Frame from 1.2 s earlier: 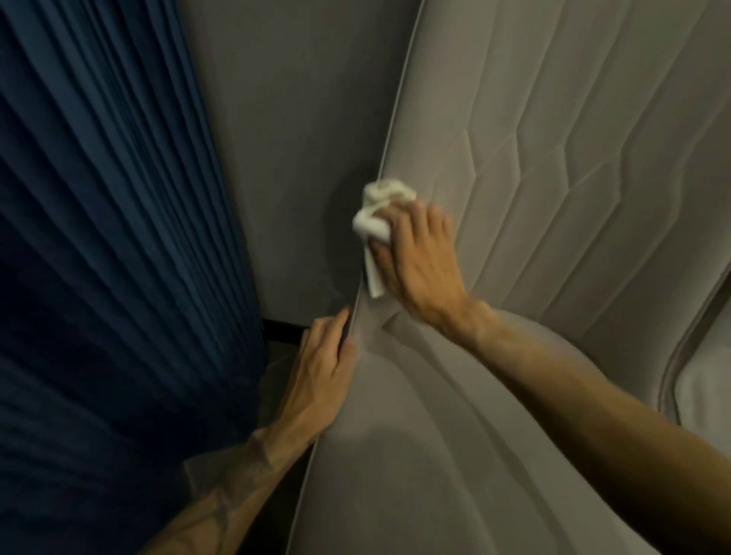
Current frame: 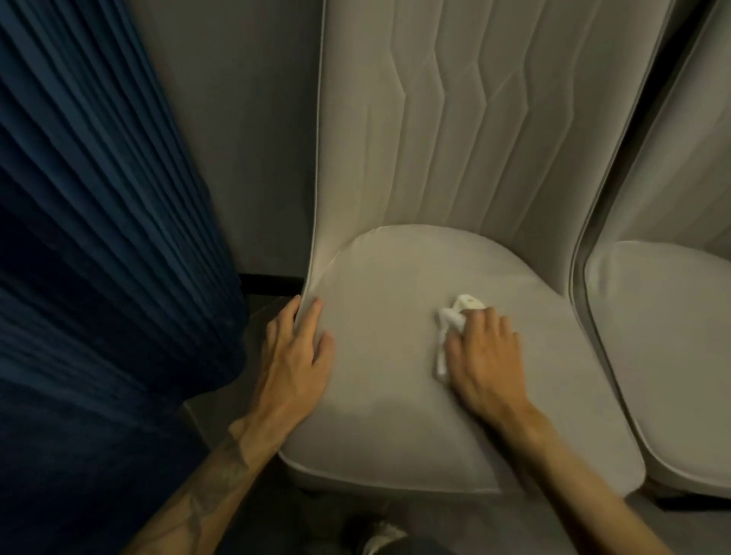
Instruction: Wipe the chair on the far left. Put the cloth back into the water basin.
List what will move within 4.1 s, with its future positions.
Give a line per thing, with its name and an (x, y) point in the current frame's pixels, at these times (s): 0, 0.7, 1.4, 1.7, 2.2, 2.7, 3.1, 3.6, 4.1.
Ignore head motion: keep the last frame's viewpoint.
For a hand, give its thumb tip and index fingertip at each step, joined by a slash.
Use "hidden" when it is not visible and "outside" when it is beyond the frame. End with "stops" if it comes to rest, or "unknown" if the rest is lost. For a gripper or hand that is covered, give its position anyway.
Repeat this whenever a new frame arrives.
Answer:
white cleaning cloth: (456, 326) hidden hidden hidden hidden hidden hidden outside outside
left hand: (324, 334)/(314, 298) (541, 266)/(468, 207) unknown

